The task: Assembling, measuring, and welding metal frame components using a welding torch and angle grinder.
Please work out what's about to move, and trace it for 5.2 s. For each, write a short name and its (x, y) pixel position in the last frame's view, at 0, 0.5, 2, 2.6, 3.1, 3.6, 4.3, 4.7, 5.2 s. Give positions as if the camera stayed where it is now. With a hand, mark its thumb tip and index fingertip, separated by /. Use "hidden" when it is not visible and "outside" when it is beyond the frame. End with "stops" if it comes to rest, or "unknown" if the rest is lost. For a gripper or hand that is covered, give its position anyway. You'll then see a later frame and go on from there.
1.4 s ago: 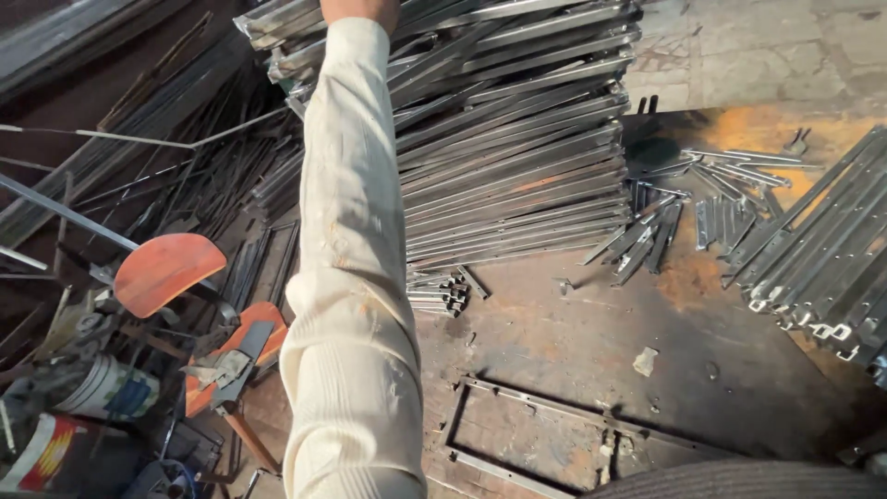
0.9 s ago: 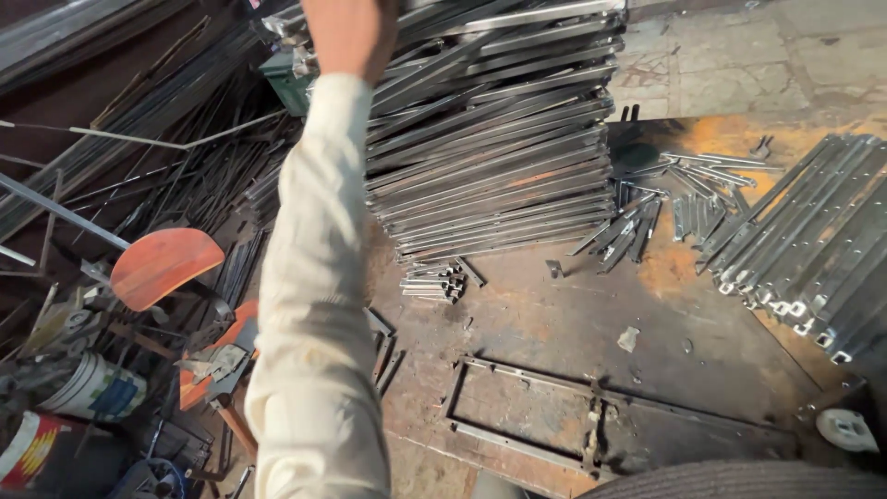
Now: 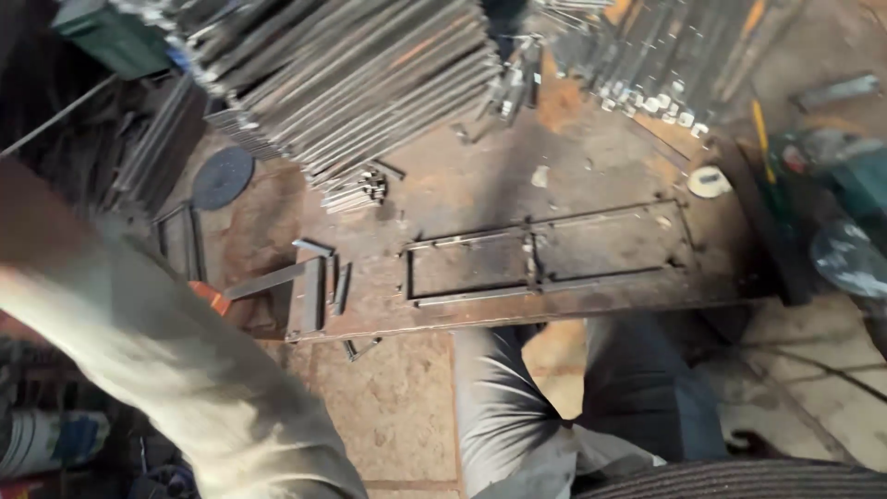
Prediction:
small dark welding glass: hidden (422, 274) (424, 297) (395, 323) (415, 320) (422, 321) (411, 342) (425, 340) (422, 349)
long square steel tube: hidden hidden (637, 160) (595, 239) (598, 242) (586, 242) (574, 233) (597, 261) (591, 233)
long square steel tube: hidden hidden (653, 149) (582, 229) (591, 233) (583, 230) (573, 224) (599, 236) (599, 236)
left hand: (229, 173)/(213, 153) (437, 274)/(417, 258) (439, 290)/(414, 274) (405, 318)/(383, 310) (423, 312)/(401, 302) (428, 315)/(408, 306) (417, 334)/(399, 326) (431, 338)/(414, 330) (427, 349)/(410, 338)
right hand: (751, 428)/(752, 408) (724, 228)/(738, 218) (648, 293)/(647, 278) (701, 237)/(692, 206) (654, 249)/(666, 215) (630, 238)/(632, 215) (629, 226)/(639, 205) (668, 246)/(695, 236) (671, 221)/(694, 202)

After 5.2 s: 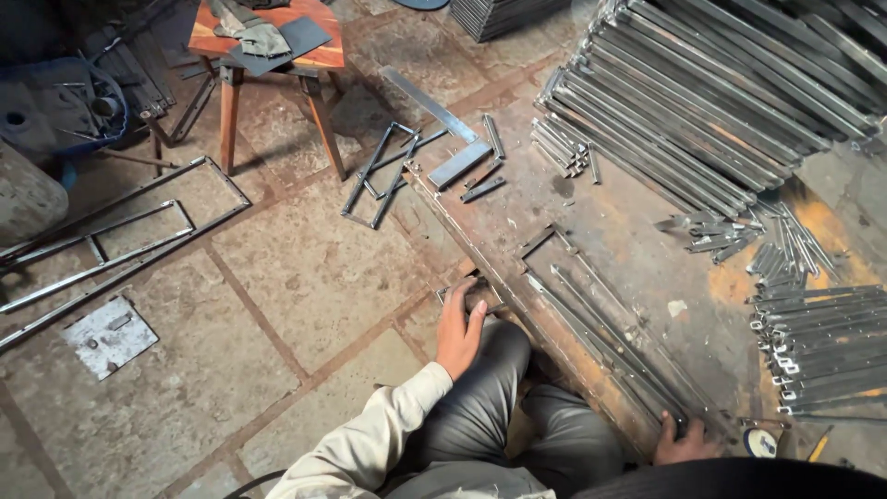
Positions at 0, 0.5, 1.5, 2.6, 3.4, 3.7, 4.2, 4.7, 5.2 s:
small dark welding glass: (474, 298) (468, 302) (497, 287) (496, 288) (494, 283) (486, 282) (478, 278) (478, 285) (478, 290)
long square steel tube: (604, 358) (607, 357) (609, 388) (600, 374) (599, 372) (595, 373) (622, 377) (622, 359) (622, 347)
left hand: (481, 304)/(472, 281) (477, 304)/(468, 282) (509, 291)/(500, 275) (511, 294)/(503, 276) (508, 290)/(501, 273) (501, 289)/(493, 272) (494, 282)/(487, 265) (494, 290)/(487, 274) (494, 294)/(489, 277)
right hand: (664, 414)/(691, 422) (664, 416)/(689, 414) (643, 431)/(662, 430) (631, 408)/(652, 403) (624, 404)/(645, 396) (622, 406)/(641, 397) (658, 438)/(674, 438) (649, 397)/(663, 397) (656, 391)/(666, 388)

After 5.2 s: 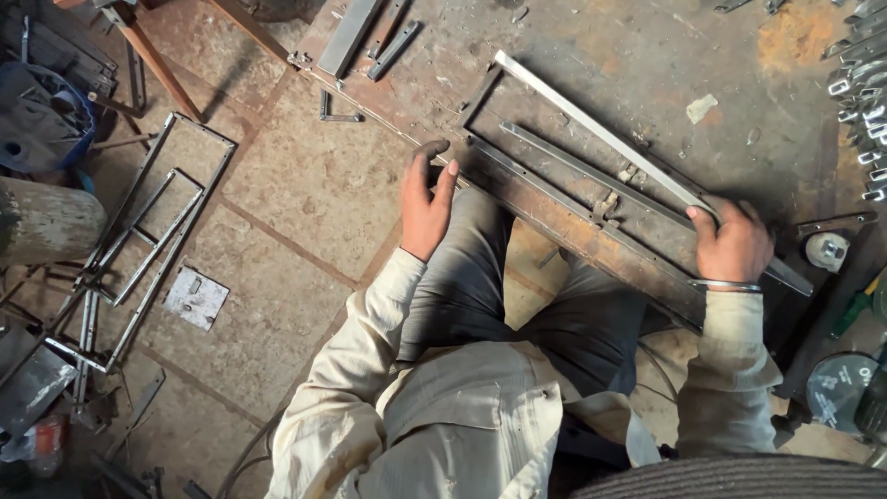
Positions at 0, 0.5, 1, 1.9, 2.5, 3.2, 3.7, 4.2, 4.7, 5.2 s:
small dark welding glass: (434, 165) (416, 147) (440, 113) (422, 122) (429, 121) hidden hidden hidden hidden hidden
long square steel tube: (649, 169) (615, 216) (622, 220) (612, 230) stops
long square steel tube: (640, 195) (640, 195) (640, 195) (660, 217) (648, 215) (637, 185) (666, 192) (653, 170) (653, 166) (641, 168)
left hand: (454, 165)/(443, 145) (432, 140)/(425, 132) (462, 112)/(455, 108) (446, 119)/(435, 122) (451, 119)/(436, 105) (570, 179)/(555, 167) (627, 176)/(619, 148) (508, 60)/(495, 32) (496, 53)/(475, 57) (489, 47)/(468, 44)
right hand: (692, 212)/(707, 205) (665, 258)/(687, 255) (654, 260)/(670, 253) (670, 239)/(691, 227) (678, 241)/(690, 240) (675, 234)/(684, 228) (688, 229)/(723, 214) (675, 198)/(688, 192) (673, 190)/(686, 184) (661, 195)/(671, 187)

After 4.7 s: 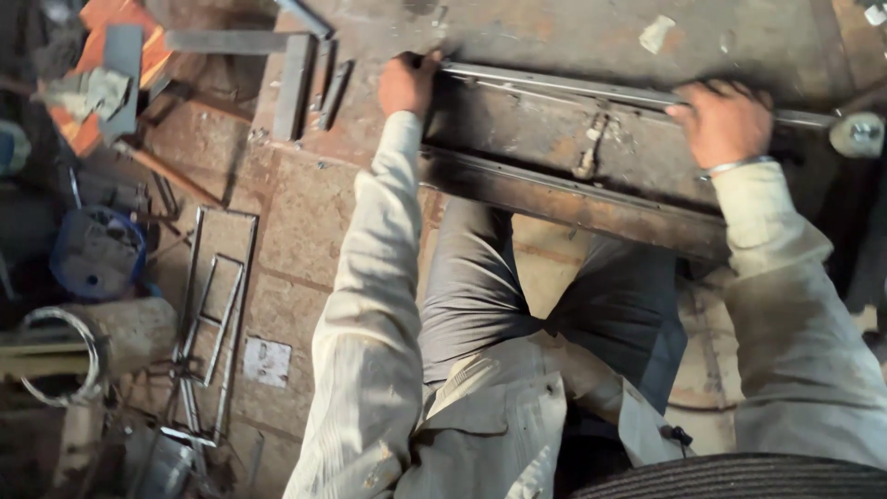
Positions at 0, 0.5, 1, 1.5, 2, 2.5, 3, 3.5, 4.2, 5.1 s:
long square steel tube: (638, 96) (626, 102) (619, 94) (624, 94) (611, 92) stops
short steel tube piece: hidden hidden hidden hidden hidden hidden hidden outside (547, 104) (484, 123)
short steel tube piece: hidden hidden hidden hidden hidden hidden hidden outside (733, 138) (765, 177)
left hand: (438, 54)/(423, 65) (431, 50)/(414, 55) (424, 52)/(408, 62) (435, 55)/(419, 65) (437, 57)/(421, 64) outside outside outside (535, 133)/(545, 133) (480, 145)/(486, 147)
right hand: (671, 112)/(684, 99) (660, 122)/(670, 108) (662, 118)/(682, 108) (674, 116)/(693, 104) (656, 170)/(703, 134) (640, 194)/(684, 164) (649, 204)/(692, 171) (650, 198)/(691, 167) (706, 156)/(719, 157) (779, 179)/(799, 186)

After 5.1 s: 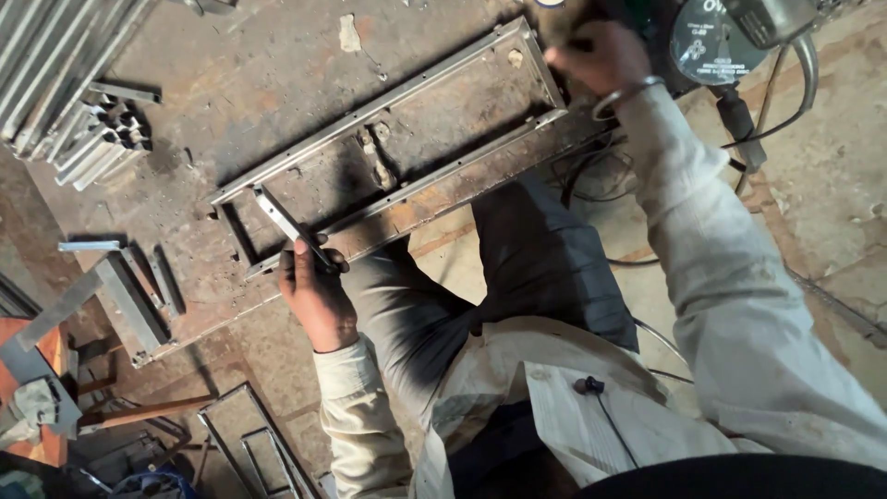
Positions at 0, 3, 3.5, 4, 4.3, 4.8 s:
short steel tube piece: (287, 225) hidden hidden hidden (240, 229) (248, 246)
right hand: (550, 62)/(574, 50) (351, 229)/(350, 216) (352, 231)/(349, 216) (352, 231)/(353, 216) (372, 235)/(357, 216) (407, 282)/(393, 248)

